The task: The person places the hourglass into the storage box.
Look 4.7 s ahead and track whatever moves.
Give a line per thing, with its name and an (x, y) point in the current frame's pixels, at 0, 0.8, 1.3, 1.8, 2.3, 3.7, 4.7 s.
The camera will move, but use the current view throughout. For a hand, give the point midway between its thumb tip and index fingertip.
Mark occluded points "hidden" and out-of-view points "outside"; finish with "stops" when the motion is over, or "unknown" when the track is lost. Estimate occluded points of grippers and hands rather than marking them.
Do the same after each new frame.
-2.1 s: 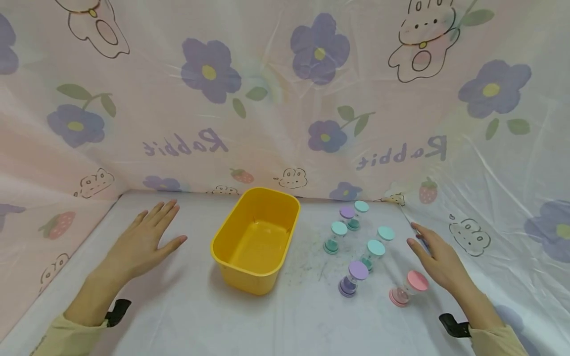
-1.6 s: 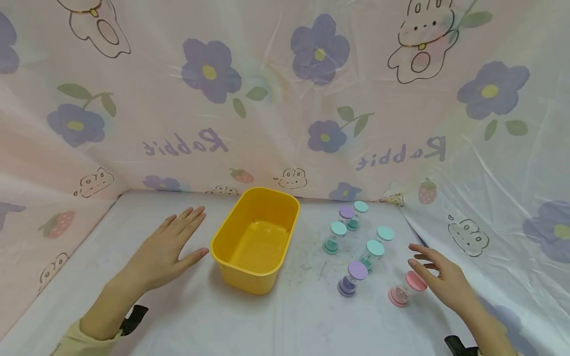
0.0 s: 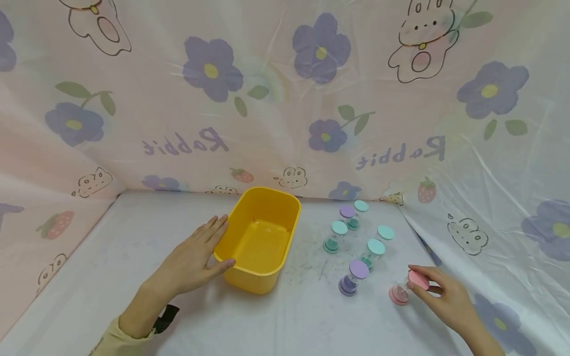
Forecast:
pink hourglass: (408, 288) (418, 270) (403, 247) (368, 220) (328, 201) (264, 210) (257, 218)
right hand: (415, 280) (431, 260) (416, 234) (378, 210) (332, 191) (262, 202) (253, 211)

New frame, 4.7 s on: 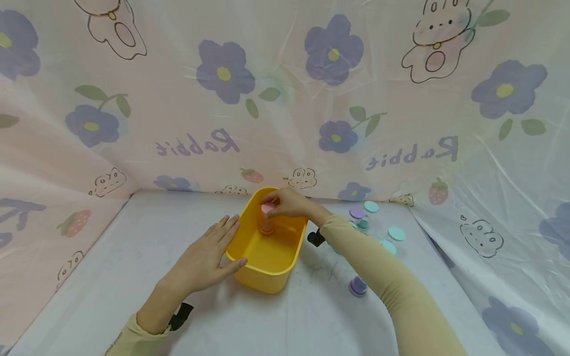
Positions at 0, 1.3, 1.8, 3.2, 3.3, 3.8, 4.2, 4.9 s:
right hand: (264, 211) (276, 200) (311, 195) (369, 265) (369, 268) (368, 273) (369, 273) (363, 262)

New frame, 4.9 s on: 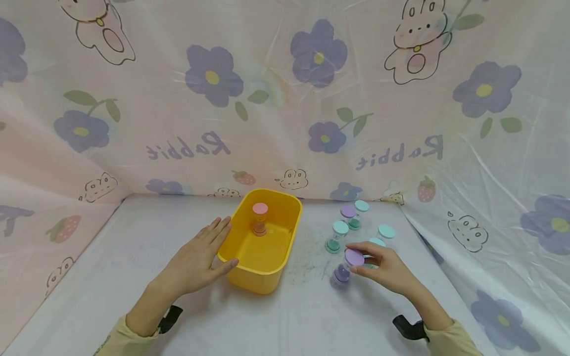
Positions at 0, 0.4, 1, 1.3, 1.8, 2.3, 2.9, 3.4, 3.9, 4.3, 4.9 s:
purple hourglass: (347, 269) (337, 256) (329, 238) (328, 226) (316, 212) (291, 208) (270, 219) (260, 221) (253, 223) (250, 229) (250, 232)
right hand: (353, 260) (343, 248) (336, 229) (335, 217) (322, 201) (295, 198) (270, 210) (257, 215) (250, 219) (249, 224) (249, 226)

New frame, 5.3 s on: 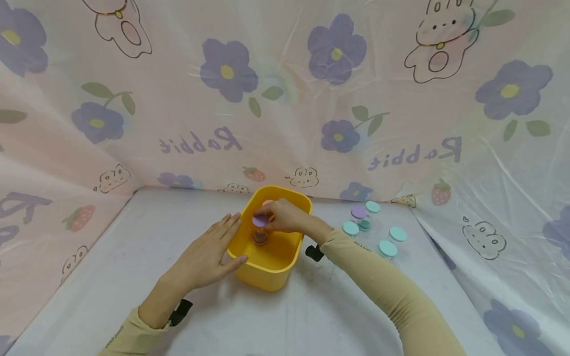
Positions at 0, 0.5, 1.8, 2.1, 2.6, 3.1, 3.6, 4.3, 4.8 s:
mint green hourglass: (383, 255) (383, 255) (383, 255) (383, 255) (383, 255) (386, 259) (383, 259) (376, 254) (365, 243)
right hand: (258, 225) (262, 223) (374, 221) (389, 232) (389, 244) (389, 248) (389, 248) (384, 242) (373, 228)

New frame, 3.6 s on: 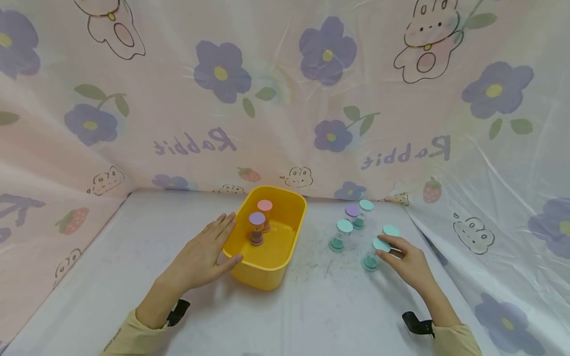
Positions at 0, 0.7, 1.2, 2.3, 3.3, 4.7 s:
mint green hourglass: (375, 254) (369, 249) (357, 237) (307, 216) (259, 231) (248, 241)
right hand: (382, 245) (377, 239) (366, 225) (315, 203) (259, 224) (246, 236)

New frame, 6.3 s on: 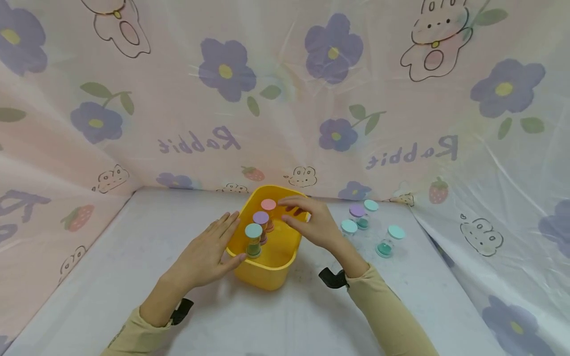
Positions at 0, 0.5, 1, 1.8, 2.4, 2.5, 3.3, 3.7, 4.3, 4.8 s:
mint green hourglass: (346, 234) (346, 234) (346, 234) (344, 235) (343, 235) (343, 235) (341, 232) (339, 227) (331, 217) (318, 211)
right hand: (283, 213) (324, 210) (349, 217) (350, 225) (350, 226) (350, 227) (349, 221) (348, 217) (340, 208) (326, 200)

